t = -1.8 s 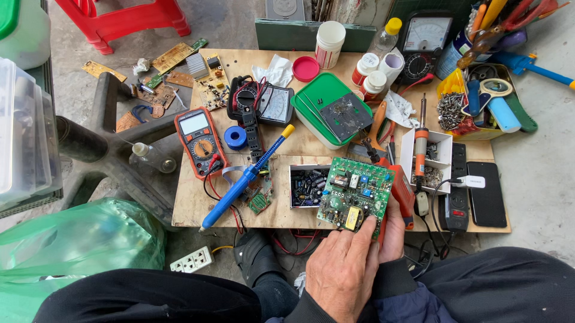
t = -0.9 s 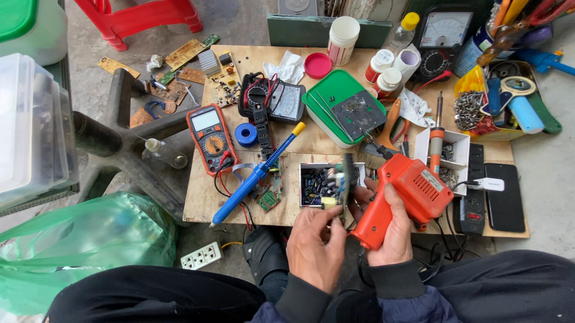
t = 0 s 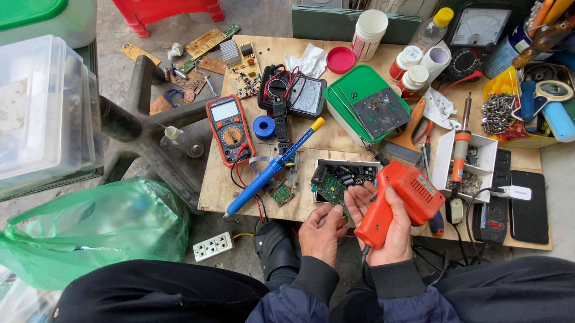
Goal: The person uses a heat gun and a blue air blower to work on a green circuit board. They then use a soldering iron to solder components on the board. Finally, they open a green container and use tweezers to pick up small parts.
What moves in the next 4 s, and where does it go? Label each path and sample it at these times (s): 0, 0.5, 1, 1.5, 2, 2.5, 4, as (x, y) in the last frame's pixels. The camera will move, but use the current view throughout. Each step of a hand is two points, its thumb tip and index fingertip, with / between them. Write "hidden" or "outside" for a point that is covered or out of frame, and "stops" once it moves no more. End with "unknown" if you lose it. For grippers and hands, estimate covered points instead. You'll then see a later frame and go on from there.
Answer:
green circuit board: (332, 187) (334, 195) (340, 187) (343, 163) (336, 181) (336, 183) (338, 188)
orange soldering gun: (406, 194) (426, 193) (429, 193) (438, 194) (442, 193) (441, 196) (409, 205)
small white box of capacitors: (349, 178) (349, 178) (363, 175) (372, 183) (370, 190) (367, 192) (366, 190)
left hand: (339, 207)/(335, 208) (326, 215)/(332, 214) (319, 197)/(323, 201) (318, 162)/(316, 173) (314, 184)/(307, 180) (313, 185)/(312, 186) (316, 194)/(313, 193)
right hand: (391, 188)/(368, 184) (398, 188)/(385, 184) (396, 188)/(392, 181) (404, 190)/(402, 180) (408, 189)/(401, 182) (409, 193)/(402, 185) (376, 205)/(383, 192)

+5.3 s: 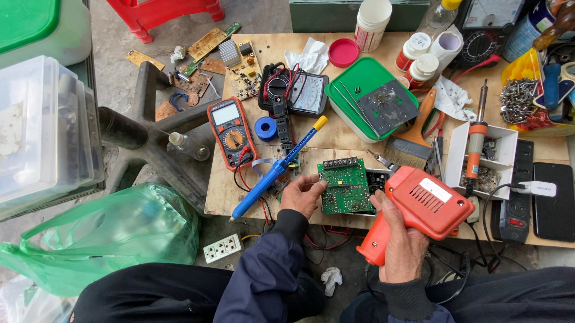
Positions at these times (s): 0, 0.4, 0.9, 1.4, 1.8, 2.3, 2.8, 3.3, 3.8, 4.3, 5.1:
orange soldering gun: (425, 204) (431, 206) (422, 227) (477, 221) (530, 164) (410, 205) (417, 202) (526, 185) (424, 236) (400, 231) (396, 233)
blue desoldering pump with yellow cap: (279, 167) (279, 167) (279, 161) (264, 143) (345, 248) (362, 258) (360, 251) (340, 266) (244, 184) (254, 185) (254, 185)
left hand: (325, 183)/(321, 180) (313, 173)/(308, 171) (278, 174)/(271, 163) (279, 150)/(262, 132) (347, 247)/(349, 232) (376, 273)/(362, 243) (371, 240)/(366, 234) (367, 272)/(340, 262) (258, 160)/(256, 154) (271, 161)/(267, 165) (273, 160)/(266, 165)
right hand: (385, 202)/(388, 190) (389, 206)/(394, 191) (383, 230)/(381, 235) (426, 220)/(408, 225) (486, 175)/(464, 171) (373, 228)/(379, 190) (378, 216)/(367, 203) (468, 187)/(475, 168) (386, 245)/(383, 251) (371, 245)/(369, 257) (367, 246)/(370, 260)

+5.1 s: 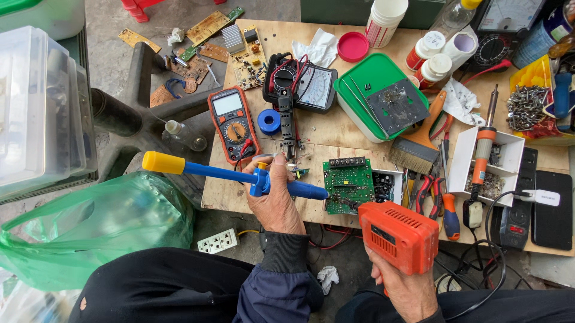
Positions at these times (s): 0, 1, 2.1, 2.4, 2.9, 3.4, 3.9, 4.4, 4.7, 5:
blue desoldering pump with yellow cap: (258, 181) (259, 182) (259, 182) (257, 182) (256, 181) (260, 178) (264, 172) (265, 170) (269, 168) (273, 162)
left hand: (279, 156)/(271, 161) (281, 156)/(272, 162) (280, 157)/(273, 163) (279, 157)/(272, 161) (259, 161)/(266, 162) (266, 156)/(268, 157) (274, 150)/(274, 152) (276, 148)/(277, 150) (281, 147)/(281, 150) (285, 141)/(285, 145)
right hand: (369, 248)/(371, 261) (367, 250)/(367, 251) (368, 249)/(368, 257) (369, 248)/(366, 247) (370, 246)/(369, 260) (368, 248)/(368, 253) (369, 248)/(367, 254) (369, 250)/(367, 249) stops

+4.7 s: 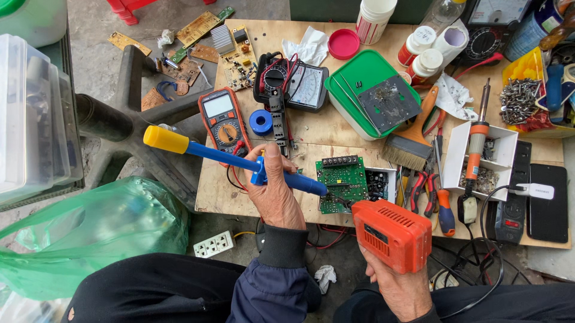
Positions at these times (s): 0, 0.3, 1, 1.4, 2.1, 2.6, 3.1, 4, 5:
orange soldering gun: (392, 235) (391, 235) (391, 235) (404, 239) (504, 196) (433, 200) (409, 201) (403, 235) (391, 231)
blue desoldering pump with yellow cap: (260, 170) (263, 163) (276, 143) (257, 144) (333, 269) (343, 270) (346, 271) (238, 164) (252, 171)
left hand: (270, 148)/(271, 151) (275, 142)/(276, 146) (294, 123)/(293, 130) (279, 123)/(267, 122) (324, 273)/(337, 252) (343, 258)/(343, 253) (348, 260)/(348, 254) (255, 139)/(255, 140) (260, 147)/(265, 151)
right hand: (363, 248)/(363, 247) (363, 247)/(363, 248) (362, 246)/(365, 234) (367, 248)/(371, 262) (450, 202)/(439, 195) (390, 209)/(388, 195) (366, 214)/(364, 200) (370, 249)/(372, 238) (363, 245)/(366, 260)

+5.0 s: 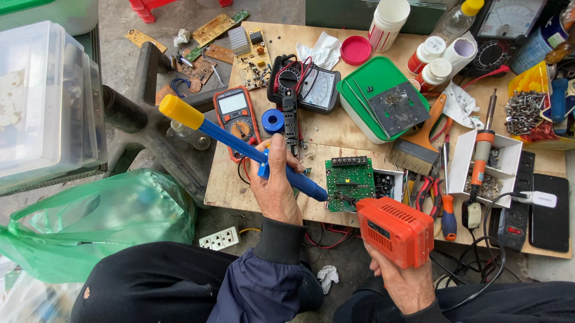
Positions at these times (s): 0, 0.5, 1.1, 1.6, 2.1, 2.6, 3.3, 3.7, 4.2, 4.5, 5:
orange soldering gun: (395, 231) (394, 232) (383, 238) (388, 236) (389, 236) (391, 237) (388, 238) (389, 238) (388, 237) (398, 238) (478, 222)
blue desoldering pump with yellow cap: (267, 163) (265, 161) (264, 162) (262, 158) (270, 151) (274, 148) (279, 135) (283, 133) (285, 132) (271, 131) (295, 198)
left hand: (277, 141)/(280, 146) (272, 137)/(275, 140) (269, 142)/(276, 142) (268, 135)/(272, 136) (279, 127)/(279, 133) (285, 127)/(283, 129) (292, 117)/(292, 120) (297, 113)/(296, 120) (304, 113)/(299, 127) (290, 110)/(281, 113) (296, 216)/(310, 187)
right hand: (368, 244)/(370, 260) (368, 249)/(372, 232) (367, 257)/(380, 249) (367, 252)/(380, 222) (367, 256)/(378, 233) (368, 253)/(373, 244) (366, 254)/(375, 228) (366, 253)/(377, 223) (366, 253)/(374, 228) (368, 248)/(376, 230) (421, 235)/(439, 203)

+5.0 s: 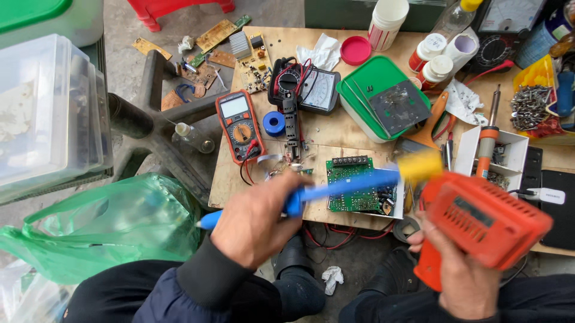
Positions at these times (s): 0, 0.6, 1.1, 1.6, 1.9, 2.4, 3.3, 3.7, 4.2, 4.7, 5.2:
orange soldering gun: (481, 221) outside outside (553, 185) (508, 197) (480, 202) (497, 213) (523, 235) outside outside outside
blue desoldering pump with yellow cap: (295, 199) (284, 215) (261, 203) (275, 223) (300, 216) (309, 216) (305, 211) (307, 209) (308, 165) (336, 150) (336, 150)
left hand: (296, 217)/(309, 187) (293, 227)/(301, 196) (282, 212)/(275, 171) (300, 217)/(290, 208) (322, 209)/(314, 205) (331, 209)/(324, 206) (327, 209)/(320, 206) (329, 206)/(321, 205) (315, 170)/(308, 153) (396, 179)/(397, 178) (416, 191)/(403, 193)
right hand: (423, 234)/(440, 202) outside outside (515, 190)/(492, 185) (472, 205)/(461, 194) (454, 210)/(434, 212) (463, 222)/(456, 211) (491, 240)/(469, 239) unknown

